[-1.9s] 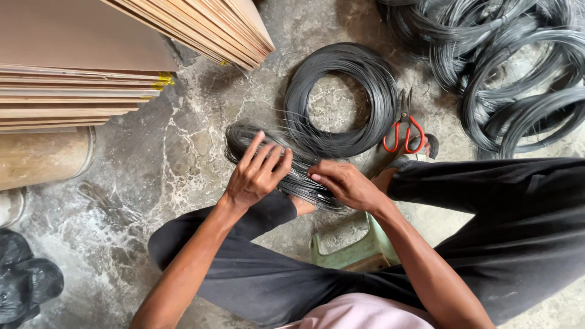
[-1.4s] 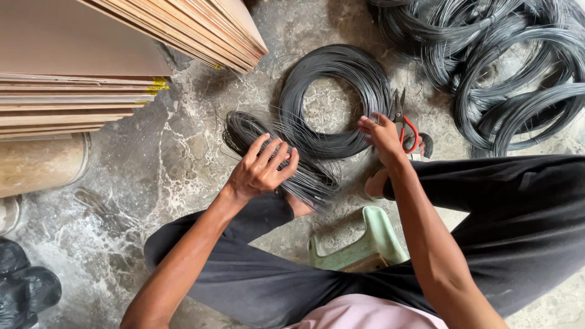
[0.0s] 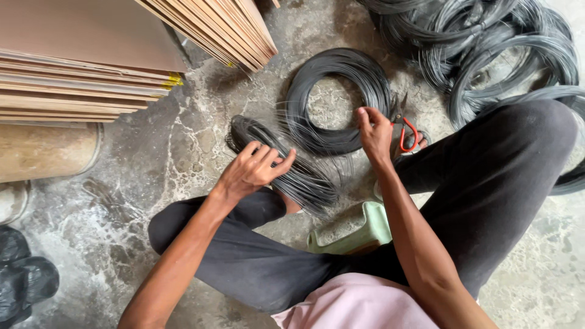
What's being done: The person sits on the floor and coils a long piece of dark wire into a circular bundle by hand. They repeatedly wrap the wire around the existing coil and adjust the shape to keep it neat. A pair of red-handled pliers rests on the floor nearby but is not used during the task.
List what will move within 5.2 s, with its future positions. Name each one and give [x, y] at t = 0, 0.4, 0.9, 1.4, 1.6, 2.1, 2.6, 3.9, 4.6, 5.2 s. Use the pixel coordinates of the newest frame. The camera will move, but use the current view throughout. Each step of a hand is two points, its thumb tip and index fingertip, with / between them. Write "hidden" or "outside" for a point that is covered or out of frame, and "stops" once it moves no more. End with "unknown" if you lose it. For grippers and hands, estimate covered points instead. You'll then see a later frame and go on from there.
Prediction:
loose coil of dark wire loops: [282, 165] [288, 165] [291, 158] [281, 151] [278, 150] [288, 154] [276, 148] [283, 152] [283, 146] [285, 155]
left hand: [285, 159]/[292, 154] [287, 154]/[294, 150] [286, 146]/[284, 150] [273, 142]/[286, 142] [271, 140]/[283, 141] [282, 145]/[287, 143] [278, 134]/[282, 134] [272, 137]/[278, 130] [282, 139]/[285, 136] [285, 150]/[285, 149]
right hand: [358, 110]/[353, 112] [334, 143]/[321, 130] [309, 169]/[291, 161] [333, 123]/[363, 97] [343, 101]/[339, 106] [301, 156]/[291, 153] [319, 173]/[309, 176] [318, 163]/[326, 168] [292, 186]/[291, 155] [316, 147]/[313, 149]

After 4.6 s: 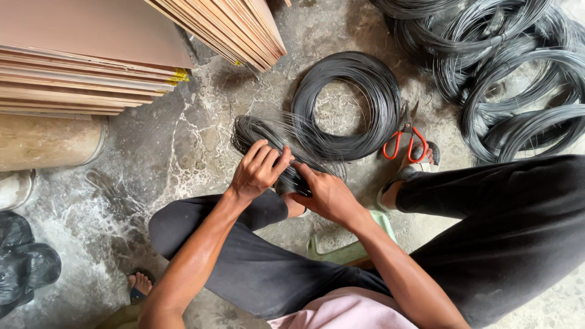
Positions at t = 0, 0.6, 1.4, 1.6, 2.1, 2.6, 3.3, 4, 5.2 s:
loose coil of dark wire loops: [285, 158] [287, 169] [280, 165] [277, 162] [283, 169] [283, 163] [280, 163] [289, 138] [278, 164]
left hand: [284, 153]/[288, 149] [286, 164]/[287, 162] [285, 161]/[286, 149] [280, 156]/[280, 148] [290, 165]/[276, 161] [285, 159]/[282, 155] [283, 157]/[274, 158] [287, 139]/[291, 138] [282, 160]/[281, 157]
right hand: [293, 199]/[293, 166] [319, 162]/[316, 162] [316, 164]/[310, 162] [305, 179]/[298, 178] [346, 123]/[373, 99] [335, 129]/[327, 122] [316, 159]/[311, 165] [355, 104]/[366, 92] [301, 170]/[300, 167]

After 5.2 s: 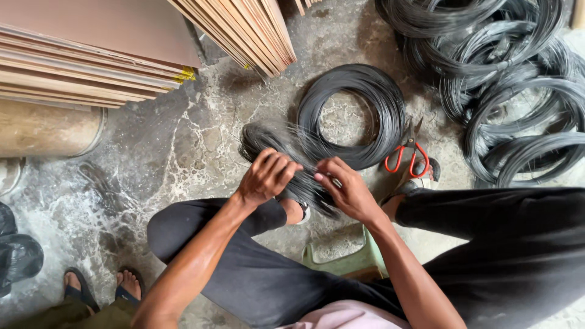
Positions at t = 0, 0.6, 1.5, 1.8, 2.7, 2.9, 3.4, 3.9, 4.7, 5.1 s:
loose coil of dark wire loops: [292, 169] [294, 172] [292, 156] [293, 145] [293, 154] [288, 160] [287, 164] [290, 166] [285, 171] [283, 168]
left hand: [297, 166]/[297, 162] [299, 163]/[291, 165] [295, 158]/[291, 152] [293, 152]/[289, 146] [290, 154]/[295, 152] [283, 156]/[297, 148] [291, 162]/[283, 157] [285, 160]/[291, 155] [287, 159]/[284, 147] [284, 161]/[279, 153]
right hand: [314, 177]/[313, 174] [316, 194]/[314, 193] [371, 119]/[383, 112] [375, 119]/[383, 114] [350, 130]/[353, 129] [310, 166]/[312, 161] [299, 184]/[290, 178] [350, 133]/[352, 128] [302, 189]/[291, 177] [334, 160]/[330, 164]

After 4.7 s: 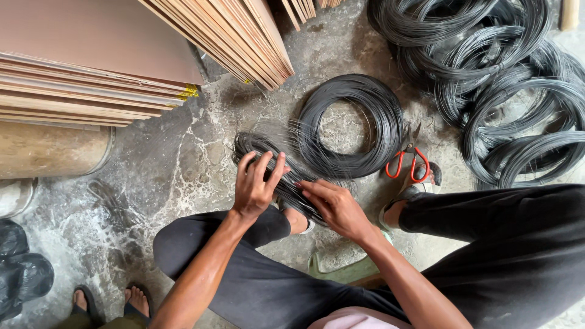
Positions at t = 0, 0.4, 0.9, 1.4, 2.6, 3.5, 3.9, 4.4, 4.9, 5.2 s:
loose coil of dark wire loops: [287, 178] [284, 175] [280, 167] [278, 147] [279, 182] [274, 152] [272, 151] [277, 172] [277, 179] [276, 171]
left hand: [289, 166]/[285, 154] [286, 168]/[280, 161] [281, 165]/[276, 159] [281, 153]/[276, 148] [274, 170]/[276, 167] [271, 155]/[271, 149] [270, 149]/[274, 148] [275, 164]/[285, 155] [278, 168]/[269, 167] [276, 166]/[272, 162]
right hand: [304, 194]/[293, 183] [334, 166]/[331, 169] [361, 131]/[377, 118] [369, 126]/[374, 129] [317, 174]/[316, 169] [369, 133]/[379, 127] [377, 134]/[380, 133] [304, 172]/[311, 168] [325, 159]/[341, 143] [360, 142]/[379, 125]

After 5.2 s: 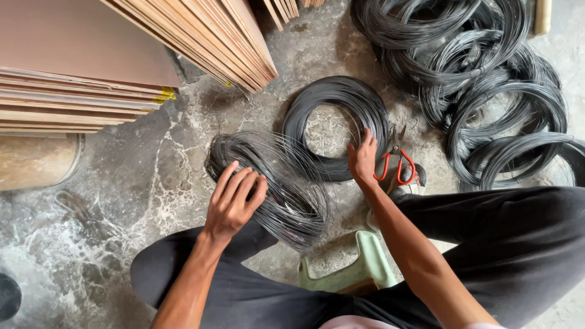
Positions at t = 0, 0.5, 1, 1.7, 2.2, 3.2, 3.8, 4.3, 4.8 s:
loose coil of dark wire loops: [268, 188] [271, 162] [278, 174] [280, 190] [275, 181] [287, 164] [277, 184] [279, 175] [285, 155]
left hand: [268, 183]/[263, 179] [271, 166]/[279, 157] [276, 169]/[284, 164] [277, 181]/[284, 179] [276, 177]/[282, 175] [287, 166]/[297, 165] [279, 173]/[284, 168] [278, 171]/[284, 169] [289, 161]/[292, 159]
right hand: [348, 146]/[367, 128] [357, 139]/[366, 134] [343, 129]/[345, 128] [289, 210]/[281, 205] [344, 144]/[360, 126] [342, 136]/[345, 136] [297, 197]/[289, 193] [340, 142]/[345, 142] [355, 139]/[365, 135]

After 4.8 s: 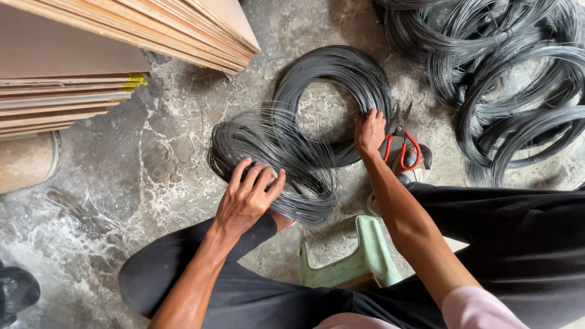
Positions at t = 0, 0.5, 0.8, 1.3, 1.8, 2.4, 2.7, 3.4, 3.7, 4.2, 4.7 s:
loose coil of dark wire loops: [271, 170] [272, 178] [265, 192] [269, 210] [260, 192] [271, 170] [266, 176] [266, 200] [272, 205] [259, 193] [265, 202]
left hand: [276, 177]/[280, 173] [273, 182]/[279, 180] [267, 193]/[273, 190] [267, 204]/[273, 201] [266, 191]/[271, 189] [273, 178]/[278, 173] [272, 182]/[276, 178] [261, 200]/[271, 190] [268, 199]/[270, 196] [261, 194]/[268, 191] [258, 197]/[264, 186]
right hand: [355, 120]/[367, 116] [348, 121]/[349, 121] [303, 173]/[299, 168] [279, 227]/[269, 221] [343, 123]/[345, 119] [363, 118]/[368, 114] [371, 116]/[371, 116] [274, 215]/[267, 210] [323, 157]/[331, 162] [365, 121]/[366, 120] [294, 209]/[292, 206]

